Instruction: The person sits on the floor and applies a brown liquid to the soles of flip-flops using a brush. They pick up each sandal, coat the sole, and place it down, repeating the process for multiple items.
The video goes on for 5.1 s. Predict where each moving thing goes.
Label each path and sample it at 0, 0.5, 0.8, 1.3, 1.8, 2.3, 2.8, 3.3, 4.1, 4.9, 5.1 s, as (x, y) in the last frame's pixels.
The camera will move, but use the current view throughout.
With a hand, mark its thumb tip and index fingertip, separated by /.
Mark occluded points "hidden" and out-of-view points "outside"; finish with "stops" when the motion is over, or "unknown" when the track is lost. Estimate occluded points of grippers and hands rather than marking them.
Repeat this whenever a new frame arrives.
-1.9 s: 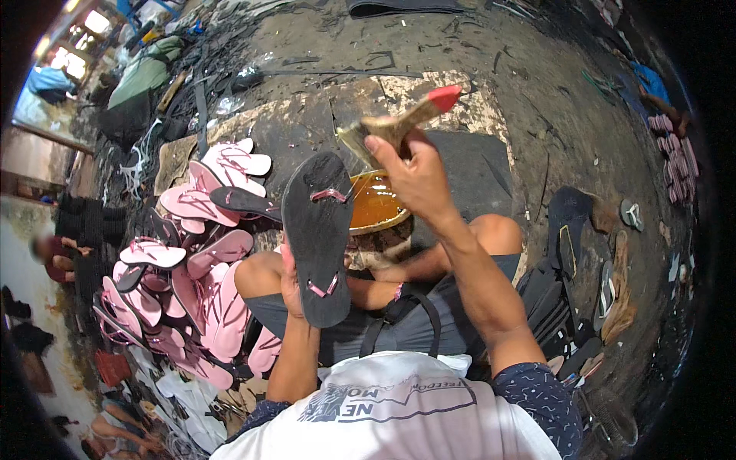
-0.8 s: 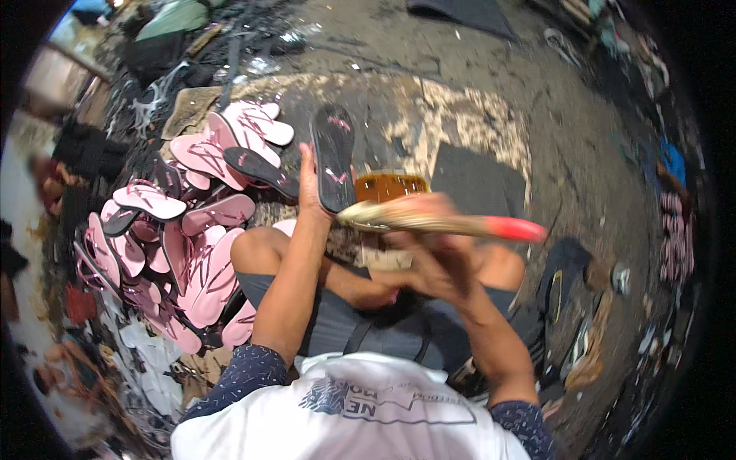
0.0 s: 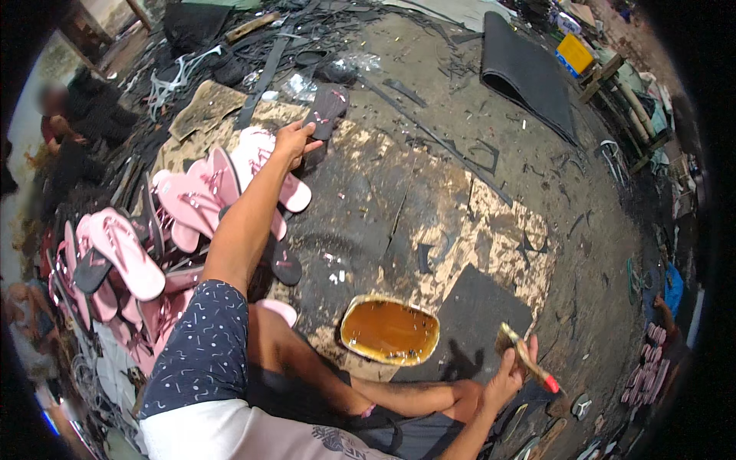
wooden brush with red tip: (527, 358) (547, 397) (544, 359) (536, 344) (480, 315) (410, 309) (431, 310) (407, 306) (447, 349) (482, 345) (385, 385)
pink flip-flop with black sole: (327, 112) (301, 40) (300, 89) (296, 94) stops
pink flip-flop with black sole: hidden hidden hidden hidden hidden hidden (138, 314) (223, 348) (309, 375) (325, 380) (319, 354)
left hand: (314, 123)/(314, 122) (290, 58)/(282, 51) (284, 103)/(281, 98) (197, 136)/(206, 145) (106, 265)/(98, 250) (155, 354)/(157, 339) (175, 345)/(127, 317) (243, 384)/(210, 350) (268, 359)/(314, 365) (273, 372)/(328, 371) (269, 343)/(330, 340)
right hand: (510, 352)/(523, 340) (537, 382)/(540, 379) (530, 356)/(547, 346) (524, 338)/(521, 339) (459, 325)/(461, 313) (399, 320)/(407, 309) (416, 319)/(421, 305) (402, 321)/(412, 310) (418, 363)/(422, 344) (430, 362)/(449, 336) (350, 398)/(364, 383)

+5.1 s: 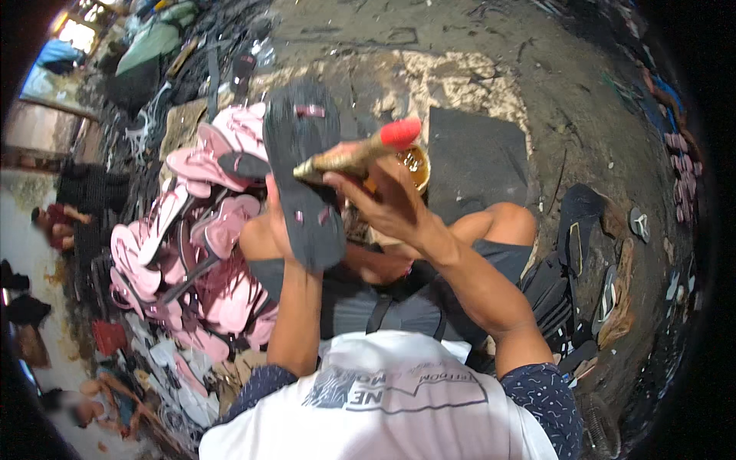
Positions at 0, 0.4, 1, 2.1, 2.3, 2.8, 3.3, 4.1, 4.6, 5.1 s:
wooden brush with red tip: (354, 154) (369, 92) (445, 147) (540, 166) (516, 145) (451, 134) (422, 136) (357, 130) (383, 141) (357, 242)
pink flip-flop with black sole: (305, 175) (347, 168) (326, 129) (269, 58) stops
pink flip-flop with black sole: (244, 166) (244, 166) (244, 166) (244, 166) (244, 166) (260, 168) (216, 190) (328, 208) (331, 211) (275, 165)
left hand: (264, 184)/(306, 157) (293, 156)/(330, 134) (292, 127)/(330, 118) (275, 72)/(263, 70) (209, 88)/(197, 92) (273, 176)/(270, 185) (232, 224)/(219, 205) (289, 204)/(314, 175) (296, 218)/(316, 188) (248, 169)/(298, 145)
right hand: (335, 185)/(335, 160) (345, 138)/(348, 117) (404, 170)/(407, 148) (528, 162)/(530, 170) (505, 146)/(504, 156) (431, 143)/(432, 132) (406, 156)/(410, 145) (337, 159)/(339, 138) (363, 142)/(363, 125) (332, 263)/(326, 239)

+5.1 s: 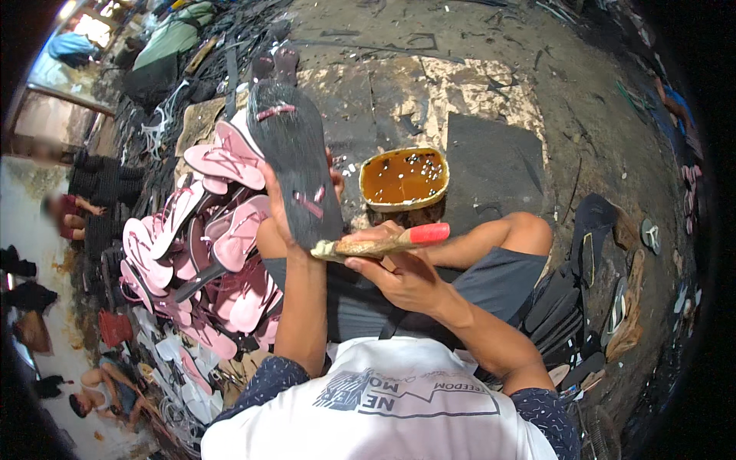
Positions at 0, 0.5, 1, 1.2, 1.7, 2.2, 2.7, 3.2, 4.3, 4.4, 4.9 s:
wooden brush with red tip: (377, 244) (363, 225) (526, 154) (531, 160) (528, 150) (449, 145) (439, 164) (493, 145) (425, 105) (378, 117) (353, 168)
pink flip-flop with black sole: (296, 164) (327, 141) (326, 112) (314, 66) (314, 60) stops
pink flip-flop with black sole: hidden hidden hidden hidden hidden hidden (195, 265) (201, 265) (340, 216) (337, 215) (349, 179)
left hand: (267, 168)/(318, 146) (293, 138)/(339, 131) (318, 130)/(322, 131) (315, 87)/(314, 86) (323, 97)/(314, 87) (199, 267)/(185, 245) (184, 278)/(178, 264) (181, 265)/(183, 231) (301, 224)/(328, 198) (297, 217)/(329, 192) (309, 170)/(343, 151)
right hand: (351, 263)/(346, 240) (356, 235)/(348, 217) (501, 155)/(504, 142) (511, 159)/(514, 149) (517, 146)/(519, 135) (433, 155)/(432, 151) (453, 169)/(450, 157) (480, 150)/(478, 141) (384, 140)/(387, 121) (361, 145)/(364, 123) (349, 185)/(343, 166)

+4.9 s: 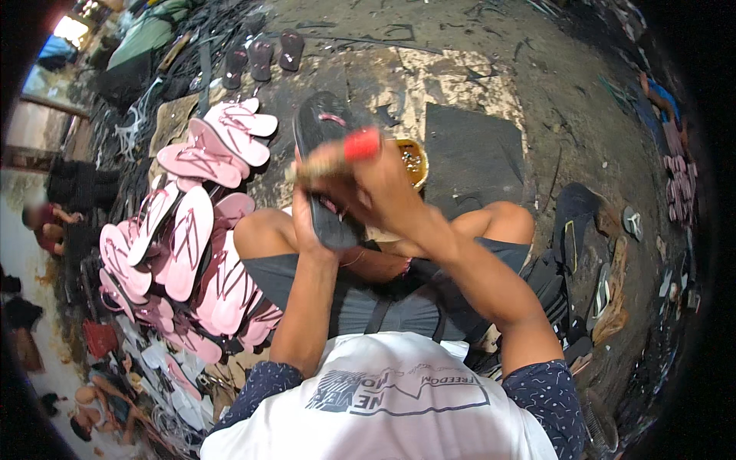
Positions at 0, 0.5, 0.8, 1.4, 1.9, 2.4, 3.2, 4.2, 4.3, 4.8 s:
wooden brush with red tip: (333, 159) (466, 114) (491, 126) (493, 133) (467, 125) (426, 141) (419, 85) (339, 111) (330, 178) (488, 119)
pink flip-flop with black sole: (329, 170) (309, 143) (305, 92) (323, 40) stops
pink flip-flop with black sole: (198, 164) (198, 164) (198, 164) (198, 164) (186, 164) (230, 228) (336, 202) (344, 179) (321, 142) (300, 157)
left hand: (286, 162)/(322, 140) (278, 156)/(311, 151) (302, 119)/(304, 118) (299, 82)/(282, 72) (169, 186)/(168, 170) (249, 259)/(228, 238) (296, 215)/(316, 184) (300, 162)/(333, 137) (286, 150)/(327, 133) (273, 163)/(296, 158)
right hand: (328, 177)/(322, 157) (427, 126)/(430, 109) (469, 123)/(471, 117) (479, 131)/(481, 129) (448, 132)/(447, 128) (426, 156)/(426, 146) (385, 104)/(387, 101) (326, 158)/(335, 143) (324, 190)/(330, 176) (466, 119)/(466, 111)

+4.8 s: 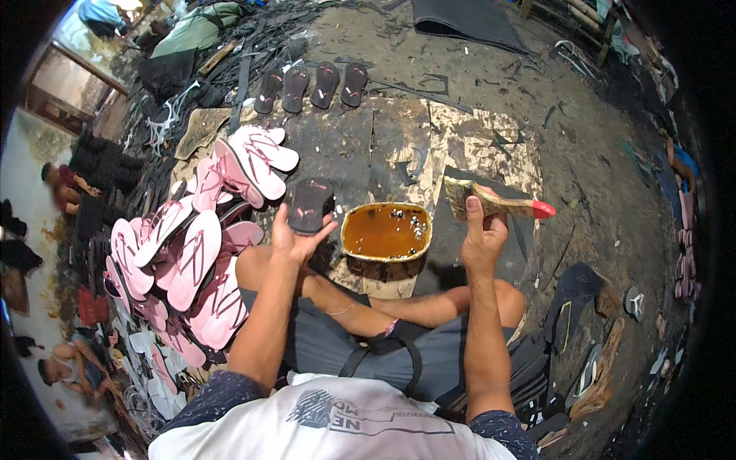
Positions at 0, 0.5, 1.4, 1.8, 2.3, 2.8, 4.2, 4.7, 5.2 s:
wooden brush with red tip: (495, 202) (505, 205) (490, 203) (396, 216) (489, 202) (422, 163) (468, 226) (513, 205) (520, 208)
pink flip-flop with black sole: (309, 205) (395, 90) (383, 80) stops
pink flip-flop with black sole: hidden hidden (228, 175) (226, 264) (294, 250) (350, 276) (326, 185) (398, 98) (411, 80)
left hand: (283, 205)/(307, 203) (373, 109)/(369, 106) (235, 181)/(230, 182) (215, 278)/(208, 255) (264, 252)/(280, 227) (314, 271)/(331, 242) (288, 193)/(318, 191) (380, 117)/(376, 114) (378, 107)/(367, 99)
right hand: (471, 201)/(475, 190) (484, 200)/(486, 195) (473, 202)/(474, 192) (394, 228)/(402, 217) (455, 206)/(455, 204) (393, 187)/(394, 176) (428, 229)/(434, 211) (497, 198)/(496, 195) (506, 203)/(506, 200)

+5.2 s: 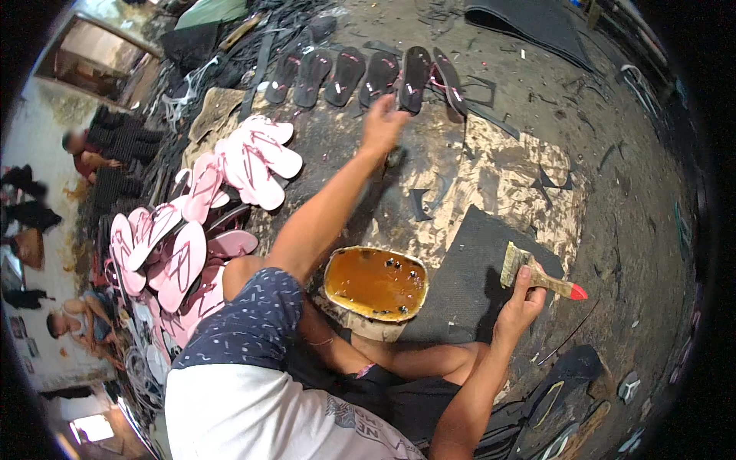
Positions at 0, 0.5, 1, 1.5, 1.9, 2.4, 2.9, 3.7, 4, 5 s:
wooden brush with red tip: (541, 277) (518, 274) (429, 270) (312, 312) (393, 302) (307, 369) (286, 340) (549, 284) (548, 281) (501, 274)
pink flip-flop with black sole: (251, 170) (227, 172) (212, 300) (272, 371) (268, 375) (220, 348) (235, 331) (493, 117) (479, 87) (447, 104)
bunch of pink flip-flops: hidden hidden (220, 184) (220, 184) (220, 184) (220, 184) (220, 184) (220, 184) (220, 184) (182, 253)
left hand: (394, 113)/(383, 100) (219, 173)/(219, 163) (234, 318)/(216, 290) (263, 314)/(302, 305) (257, 327)/(288, 308) (234, 280)/(273, 264) (251, 253)/(295, 238) (448, 141)/(455, 131) (469, 114)/(467, 107) (164, 257)/(152, 245)
right hand: (526, 268)/(528, 260) (497, 272)/(503, 255) (404, 287)/(410, 273) (288, 332)/(297, 318) (346, 310)/(372, 279) (276, 374)/(278, 359) (274, 341)/(271, 331) (533, 270)/(536, 262) (537, 273)/(540, 264) (480, 273)/(486, 261)

